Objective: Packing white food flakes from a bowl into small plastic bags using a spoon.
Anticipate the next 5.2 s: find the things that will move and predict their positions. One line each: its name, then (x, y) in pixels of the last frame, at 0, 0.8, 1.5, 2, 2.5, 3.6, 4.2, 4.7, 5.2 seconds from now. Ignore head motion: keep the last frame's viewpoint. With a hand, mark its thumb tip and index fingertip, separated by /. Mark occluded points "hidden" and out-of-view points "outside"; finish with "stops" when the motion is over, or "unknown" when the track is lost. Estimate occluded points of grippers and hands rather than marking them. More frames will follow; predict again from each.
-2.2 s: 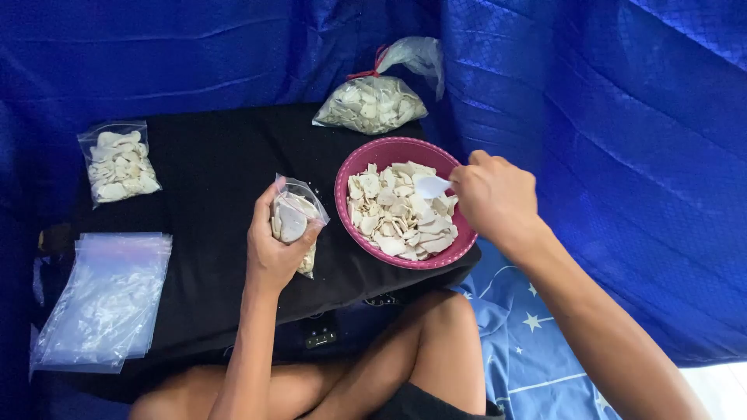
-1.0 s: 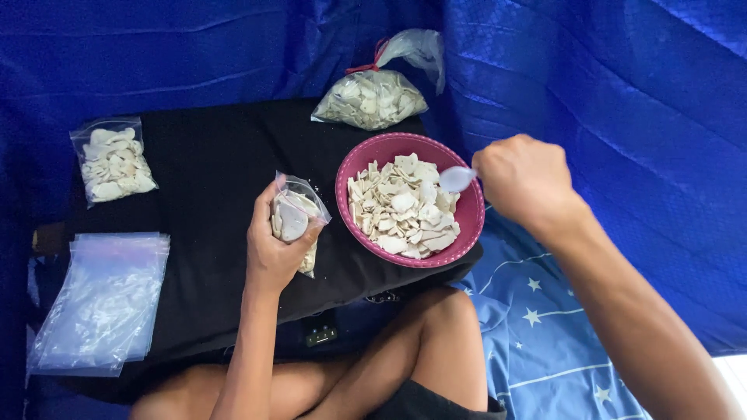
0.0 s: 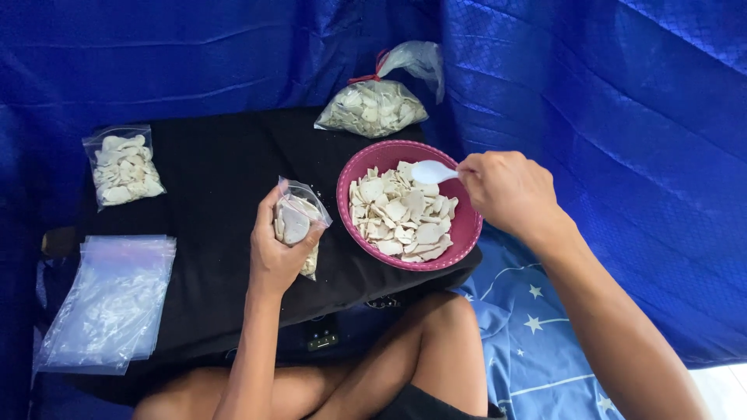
white plastic spoon: (444, 174) (431, 185) (410, 244) (445, 195) (443, 203) (416, 227) (424, 208) (426, 209) (417, 226)
right hand: (471, 175)/(468, 180) (461, 186)/(457, 196) (429, 241)/(432, 247) (474, 195)/(475, 212) (473, 202)/(471, 203) (439, 225)/(433, 225) (446, 210)/(443, 207) (447, 210)/(447, 208) (437, 221)/(437, 220)

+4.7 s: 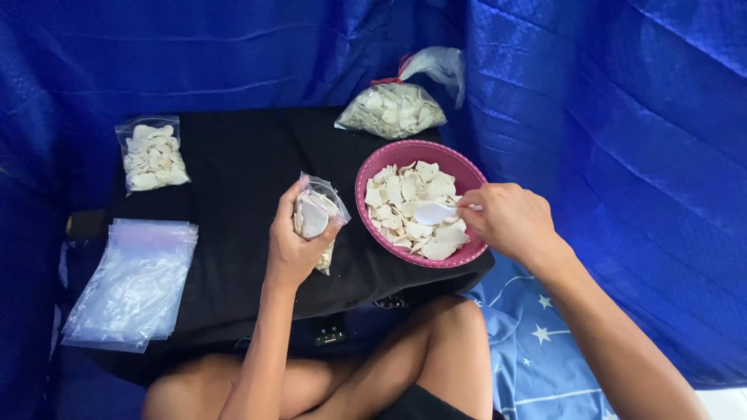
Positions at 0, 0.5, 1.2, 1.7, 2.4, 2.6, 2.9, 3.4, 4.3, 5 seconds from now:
white plastic spoon: (444, 211) (434, 228) (437, 223) (395, 228) (448, 181) (425, 176) (425, 177) (444, 180) hidden (422, 190)
right hand: (465, 213)/(464, 212) (455, 224)/(454, 224) (460, 223)/(454, 227) (414, 232)/(415, 238) (475, 197)/(464, 202) (449, 199)/(435, 197) (446, 199)/(436, 196) (459, 182)/(459, 185) (427, 210)/(426, 215) (445, 199)/(437, 197)

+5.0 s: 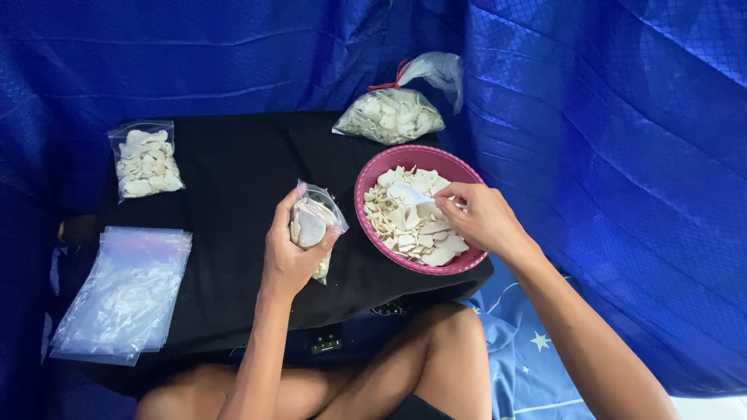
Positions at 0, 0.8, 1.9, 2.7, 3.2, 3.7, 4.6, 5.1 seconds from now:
white plastic spoon: (419, 197) (343, 197) (350, 201) (410, 228) stops
small clear zip bag of white flakes: (315, 228) (316, 229) (316, 225) (302, 201) (260, 199) (262, 228) stops
left hand: (339, 233)/(306, 187) (345, 236)/(307, 188) (344, 233)/(307, 187) (326, 205)/(288, 166) (286, 194)/(234, 160) (254, 208)/(244, 209) (261, 219)/(244, 203) (249, 215)/(228, 193)
right hand: (443, 205)/(435, 202) (370, 195)/(371, 201) (381, 204)/(374, 207) (417, 247)/(401, 233) (288, 260)/(303, 211) (273, 264)/(270, 226) (270, 262)/(275, 216) (250, 288)/(284, 208)

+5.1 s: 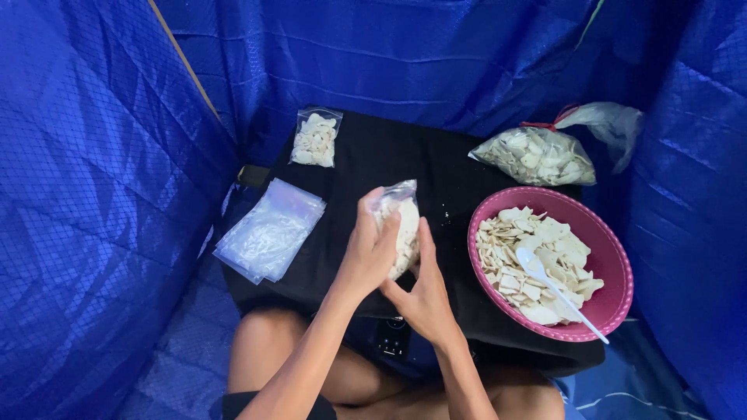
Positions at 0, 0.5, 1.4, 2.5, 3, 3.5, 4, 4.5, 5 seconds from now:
small clear zip bag of white flakes: (398, 228) (407, 235) (380, 204) (405, 196) (384, 203) (389, 210) (397, 219) stops
left hand: (399, 215)/(384, 191) (415, 246)/(394, 197) (389, 211)/(382, 162) (402, 191)/(397, 192) (394, 205)/(388, 188) (411, 220)/(395, 195) (417, 233)/(404, 208) (418, 227)/(400, 200) (416, 225)/(403, 201)
right hand: (374, 280)/(424, 219) (384, 273)/(433, 216) (375, 233)/(397, 190) (404, 221)/(422, 177) (397, 224)/(406, 175) (436, 195)/(442, 166) (408, 196)/(404, 199) (411, 176)/(407, 178) (409, 190)/(403, 192)

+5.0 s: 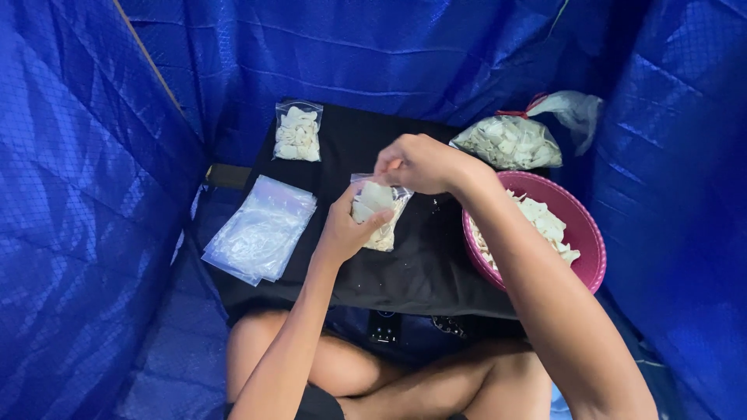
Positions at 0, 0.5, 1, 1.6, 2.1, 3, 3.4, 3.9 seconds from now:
small clear zip bag of white flakes: (378, 212) (376, 212) (376, 211) (375, 213) (375, 210) (368, 207) (365, 229) (357, 238)
left hand: (395, 215)/(380, 192) (391, 210)/(379, 204) (392, 211)/(380, 199) (398, 215)/(379, 192) (394, 210)/(377, 191) (364, 190)/(362, 190) (358, 219)/(361, 213) (364, 256)/(362, 223)
right hand: (386, 180)/(381, 183) (386, 176)/(379, 174) (389, 172)/(388, 175) (401, 192)/(399, 198) (385, 179)/(381, 184) (355, 226)/(381, 185) (381, 211)/(393, 173) (387, 213)/(387, 192)

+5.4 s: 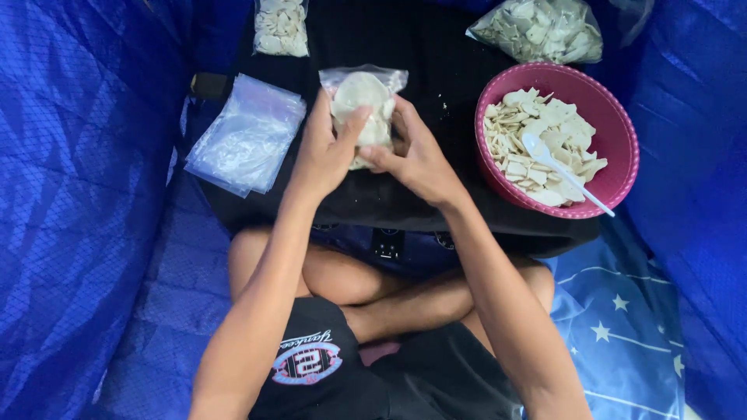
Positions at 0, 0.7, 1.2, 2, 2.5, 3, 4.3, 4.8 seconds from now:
small clear zip bag of white flakes: (363, 114) (363, 131) (364, 131) (383, 107) (384, 102) (373, 96) (359, 94) (358, 97)
left hand: (369, 111)/(358, 96) (353, 95)/(351, 100) (362, 85)/(369, 81) (350, 111)/(364, 115) (347, 90)/(369, 101) (339, 90)/(360, 110) (366, 107)/(352, 98) (372, 115)/(354, 100)
right hand: (358, 151)/(376, 92) (350, 157)/(365, 112) (353, 155)/(364, 121) (396, 135)/(387, 105) (391, 131)/(388, 108) (377, 120)/(375, 93) (395, 96)/(370, 96) (400, 98)/(371, 102)

